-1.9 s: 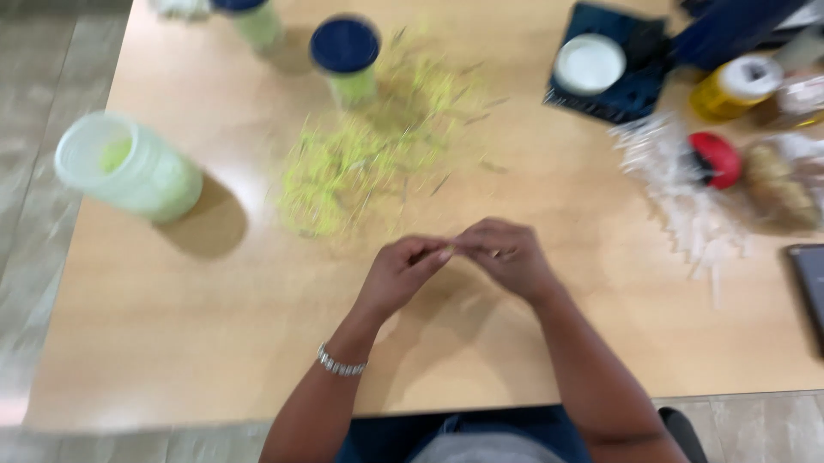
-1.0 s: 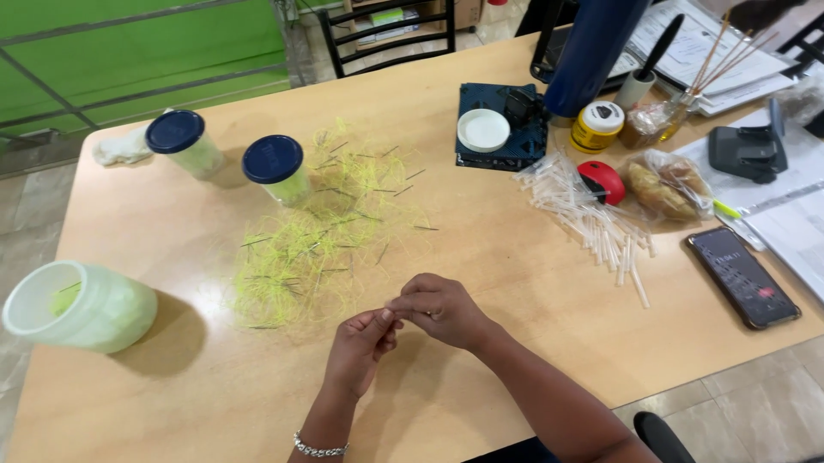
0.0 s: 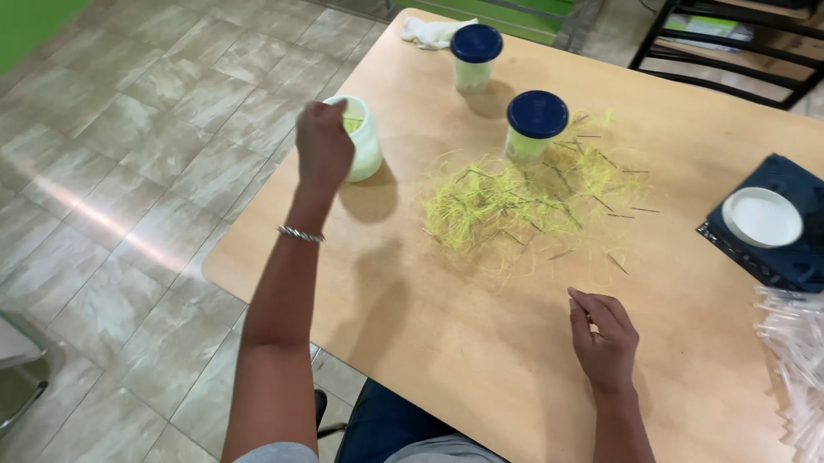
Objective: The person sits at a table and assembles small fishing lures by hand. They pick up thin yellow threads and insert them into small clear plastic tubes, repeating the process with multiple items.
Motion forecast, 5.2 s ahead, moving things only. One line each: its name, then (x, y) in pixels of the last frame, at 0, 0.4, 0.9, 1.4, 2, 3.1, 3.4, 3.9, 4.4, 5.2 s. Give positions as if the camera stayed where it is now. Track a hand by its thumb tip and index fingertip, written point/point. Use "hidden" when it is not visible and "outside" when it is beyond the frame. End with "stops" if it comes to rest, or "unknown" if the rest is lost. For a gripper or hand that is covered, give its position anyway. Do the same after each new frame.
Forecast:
thin yellow thread with dark needle: hidden hidden (508, 197) (531, 212) (599, 230) (683, 320) (684, 312) (686, 292) (655, 272) (653, 305)
left hand: (333, 124)/(344, 100) (444, 151)/(443, 138) (510, 198)/(511, 193) (501, 186)/(503, 182) (452, 157)/(455, 156) (681, 324)/(672, 322) (629, 297)/(614, 310) (548, 233)/(551, 244) (456, 150)/(463, 166) (623, 298)/(618, 305)
right hand: (579, 302)/(574, 292) (568, 303)/(565, 292) (553, 281)/(554, 270) (563, 235)/(565, 231) (811, 300)/(814, 310) (689, 310)/(700, 308) (752, 323)/(761, 321) outside outside (689, 308)/(690, 307)

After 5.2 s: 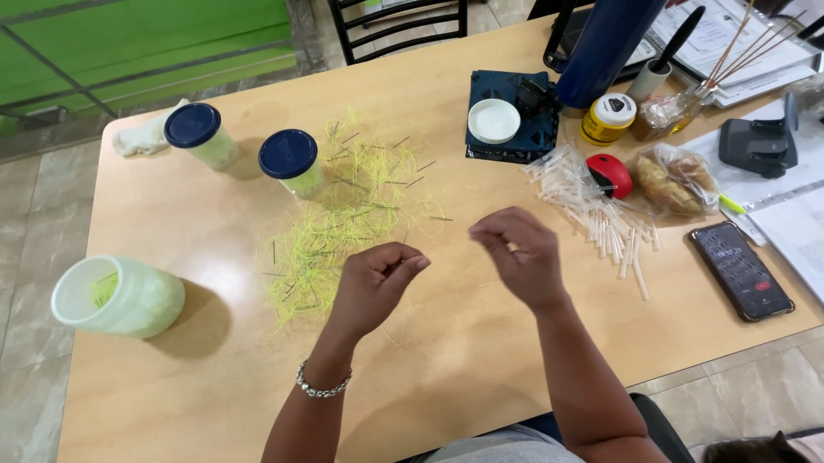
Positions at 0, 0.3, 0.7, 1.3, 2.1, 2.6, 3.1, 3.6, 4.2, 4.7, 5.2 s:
thin yellow thread with dark needle: (448, 248) (475, 217) (487, 224) (440, 301) (446, 293) (427, 283) (422, 288) (411, 288) (409, 277) (420, 293) (424, 288)
left hand: (426, 259)/(427, 267) (386, 246)/(391, 256) (396, 256)/(396, 263) (436, 295)/(440, 300) (431, 301)/(440, 294) (419, 291)/(426, 276) (416, 291)/(418, 271) (408, 285)/(405, 265) (390, 289)/(405, 274) (415, 293)/(420, 285) (418, 293)/(421, 281)
right hand: (471, 231)/(469, 231) (568, 187)/(567, 191) (583, 189)/(581, 192) (469, 283)/(457, 263) (450, 280)/(447, 277) (428, 276)/(422, 270) (426, 284)/(420, 283) (421, 295)/(419, 296) (582, 259)/(572, 261) (527, 260)/(514, 220) (431, 282)/(427, 274)

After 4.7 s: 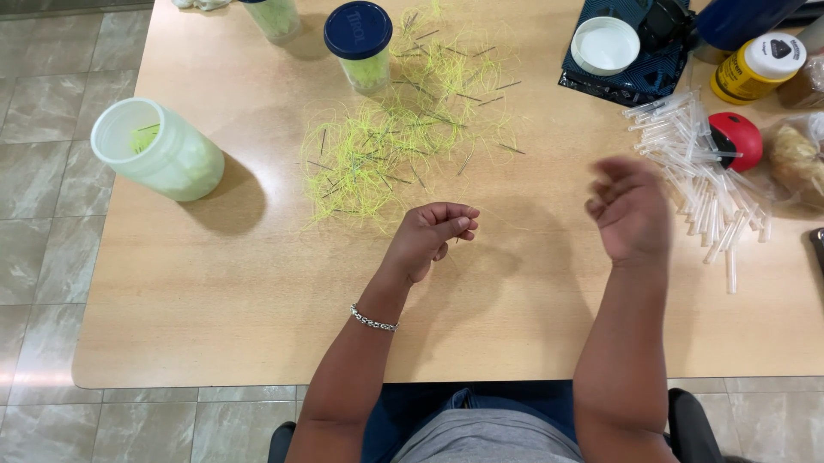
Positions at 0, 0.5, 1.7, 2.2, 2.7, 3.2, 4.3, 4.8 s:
thin yellow thread with dark needle: (471, 224) (477, 220) (481, 223) (463, 215) (475, 204) (464, 203) (482, 219) (468, 204)
left hand: (467, 222)/(474, 215) (470, 223)/(475, 212) (474, 234)/(483, 219) (464, 213)/(459, 188) (452, 216)/(472, 202) (465, 217)/(467, 204) (479, 235)/(484, 214) (467, 215)/(468, 198)
right hand: (604, 214)/(603, 165) (490, 212)/(487, 202) (488, 214)/(487, 212) (481, 238)/(476, 241) (611, 235)/(607, 246) (753, 205)/(740, 145) (487, 219)/(483, 216) (489, 227)/(482, 227)

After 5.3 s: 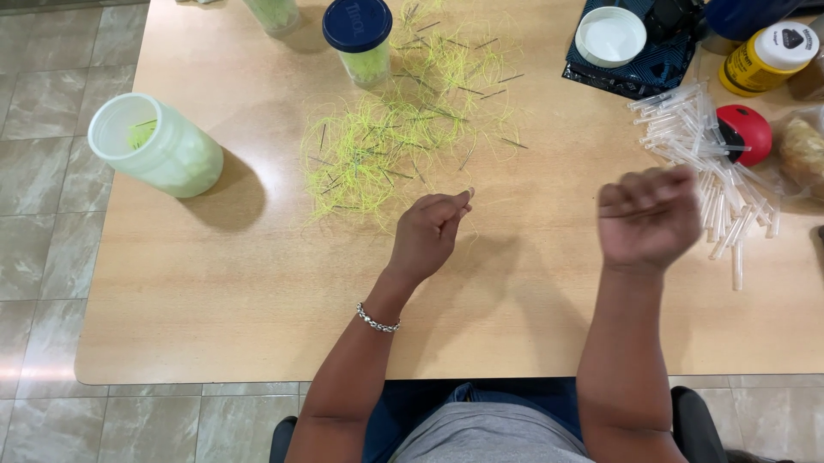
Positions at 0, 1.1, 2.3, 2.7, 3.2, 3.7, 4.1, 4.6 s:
thin yellow thread with dark needle: (472, 195) (485, 219) (484, 205) (462, 191) (478, 204) (491, 223) (482, 215) (464, 197)
left hand: (458, 211)/(472, 195) (480, 236)/(488, 214) (468, 219)/(486, 208) (457, 207)/(461, 187) (475, 219)/(475, 201) (482, 238)/(489, 222) (478, 231)/(486, 211) (470, 212)/(468, 190)
right hand: (681, 179)/(685, 173) (487, 217)/(483, 206) (516, 221)/(510, 223) (769, 199)/(774, 173) (499, 214)/(495, 192) (500, 208)/(497, 209) (488, 216)/(488, 213) (480, 232)/(475, 231)

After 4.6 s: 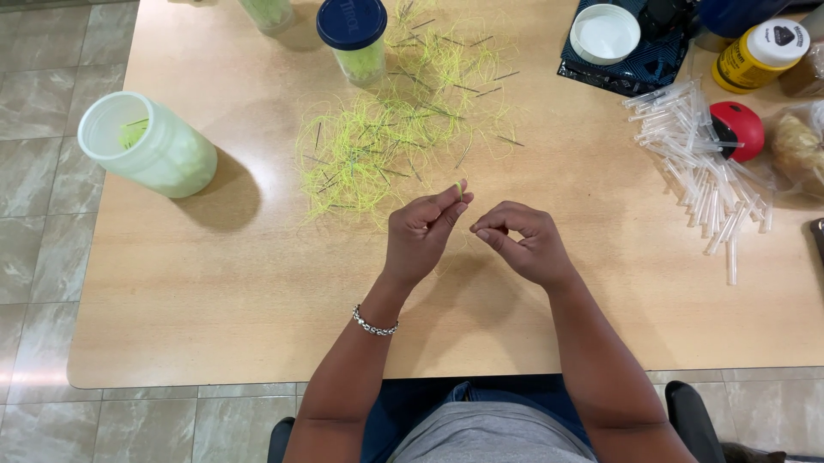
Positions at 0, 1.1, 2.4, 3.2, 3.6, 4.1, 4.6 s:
thin yellow thread with dark needle: (461, 194) (478, 215) (483, 203) (479, 215) (484, 210) (485, 212) (483, 224)
left hand: (467, 209)/(465, 187) (475, 220)/(480, 213) (469, 214)/(488, 203) (479, 222)/(484, 214) (477, 218)/(483, 213) (479, 221)/(484, 214) (476, 225)/(488, 221)
right hand: (477, 229)/(472, 228) (487, 216)/(480, 206) (491, 212)/(487, 211) (485, 214)/(482, 207) (493, 204)/(492, 198) (489, 211)/(489, 199) (488, 216)/(486, 216)

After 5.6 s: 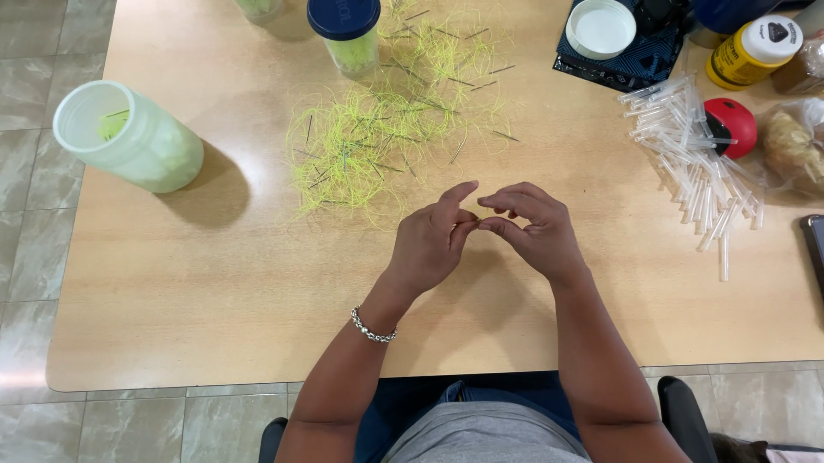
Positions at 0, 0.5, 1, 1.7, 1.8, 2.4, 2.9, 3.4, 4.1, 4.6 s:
thin yellow thread with dark needle: (478, 223) (480, 218) (478, 217) (479, 222) (479, 222) (474, 214) (469, 228) (506, 202) hidden hidden
left hand: (473, 224)/(472, 188) (472, 219)/(481, 187) (473, 215)/(477, 197) (472, 239)/(473, 221) (473, 237)/(473, 220) (468, 222)/(469, 212) (468, 237)/(466, 215) (501, 205)/(486, 183) (651, 119)/(648, 118) (650, 138)/(646, 146)
right hand: (479, 224)/(483, 204) (486, 213)/(485, 214) (483, 214)/(486, 220) (481, 218)/(486, 222) (481, 217)/(486, 221) (473, 233)/(477, 201) (477, 239)/(475, 233) (515, 199)/(525, 197) (572, 163)/(575, 167) (569, 177)/(572, 167)

